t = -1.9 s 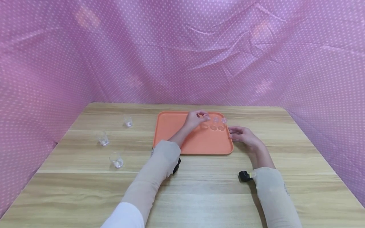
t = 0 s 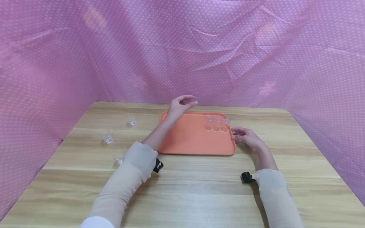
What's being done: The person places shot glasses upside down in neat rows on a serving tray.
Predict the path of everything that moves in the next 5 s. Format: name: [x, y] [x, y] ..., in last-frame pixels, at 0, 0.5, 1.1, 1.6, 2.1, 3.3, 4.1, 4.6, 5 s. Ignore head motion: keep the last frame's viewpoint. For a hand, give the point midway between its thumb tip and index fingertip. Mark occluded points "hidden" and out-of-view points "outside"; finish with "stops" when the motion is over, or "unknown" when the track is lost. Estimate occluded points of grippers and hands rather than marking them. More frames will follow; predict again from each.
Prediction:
clear shot glass: [119, 160] [119, 160] [119, 160] [119, 160] [121, 158] [121, 158] [130, 151] [138, 142] [147, 136]
left hand: [193, 100] [166, 106] [125, 131] [118, 154] [121, 161] [122, 163] [130, 153] [139, 143] [147, 137]

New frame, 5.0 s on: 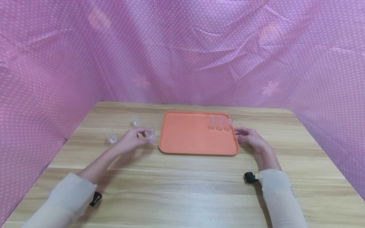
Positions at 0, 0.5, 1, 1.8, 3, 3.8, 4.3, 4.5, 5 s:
clear shot glass: [151, 136] [164, 130] [174, 124] [190, 119] [197, 118] [203, 122] stops
left hand: [150, 137] [164, 131] [174, 126] [188, 122] [193, 114] [203, 116] stops

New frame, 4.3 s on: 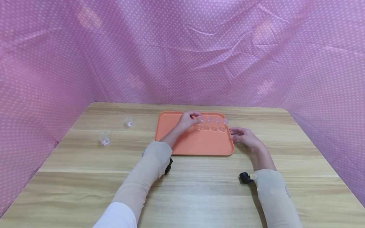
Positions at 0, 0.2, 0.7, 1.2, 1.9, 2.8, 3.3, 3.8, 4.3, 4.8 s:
clear shot glass: [129, 121] [129, 121] [129, 121] [129, 121] [129, 121] [129, 121] [128, 121] [129, 121] [131, 121] [141, 117]
left hand: [199, 118] [200, 119] [198, 117] [168, 106] [132, 106] [128, 117] [129, 121] [129, 123] [131, 121] [141, 117]

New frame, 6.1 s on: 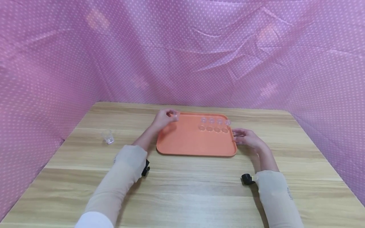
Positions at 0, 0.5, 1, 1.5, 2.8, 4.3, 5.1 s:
clear shot glass: [175, 116] [183, 117] [184, 116] [186, 117] [194, 123] stops
left hand: [175, 116] [182, 117] [182, 118] [181, 116] [193, 118] [193, 116] [148, 103]

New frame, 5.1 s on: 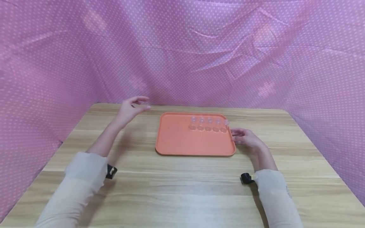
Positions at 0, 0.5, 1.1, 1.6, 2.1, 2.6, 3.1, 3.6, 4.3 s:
clear shot glass: [107, 139] [107, 139] [107, 139] [106, 139] [106, 139] [106, 138] [106, 138] [116, 135] [134, 126]
left hand: [146, 103] [108, 117] [97, 132] [103, 139] [106, 141] [106, 140] [107, 140] [116, 138] [135, 128]

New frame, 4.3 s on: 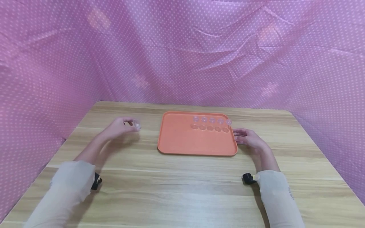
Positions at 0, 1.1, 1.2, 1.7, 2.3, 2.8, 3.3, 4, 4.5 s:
clear shot glass: [136, 125] [165, 119] [167, 119] [176, 117] [180, 117] [182, 118] [184, 122] [187, 122] hidden
left hand: [137, 126] [165, 121] [166, 121] [174, 119] [176, 116] [180, 115] [184, 117] [186, 118] unknown

